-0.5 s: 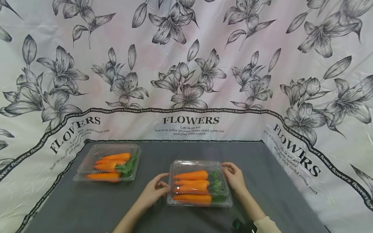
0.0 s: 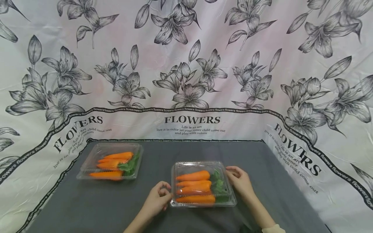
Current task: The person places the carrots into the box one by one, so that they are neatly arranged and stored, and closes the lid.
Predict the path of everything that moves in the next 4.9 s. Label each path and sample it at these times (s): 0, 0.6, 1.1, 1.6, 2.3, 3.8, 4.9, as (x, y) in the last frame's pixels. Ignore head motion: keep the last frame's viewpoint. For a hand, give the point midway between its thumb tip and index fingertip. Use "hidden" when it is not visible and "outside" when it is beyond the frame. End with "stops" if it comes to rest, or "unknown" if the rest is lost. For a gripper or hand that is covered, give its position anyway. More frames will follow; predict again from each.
clear plastic box of carrots: (202, 184) (201, 184) (201, 183) (201, 181) (200, 180) (201, 181) (235, 161)
left hand: (176, 191) (176, 187) (178, 187) (178, 186) (176, 184) (176, 184) (222, 164)
right hand: (228, 169) (232, 192) (231, 195) (231, 196) (230, 196) (231, 186) (260, 166)

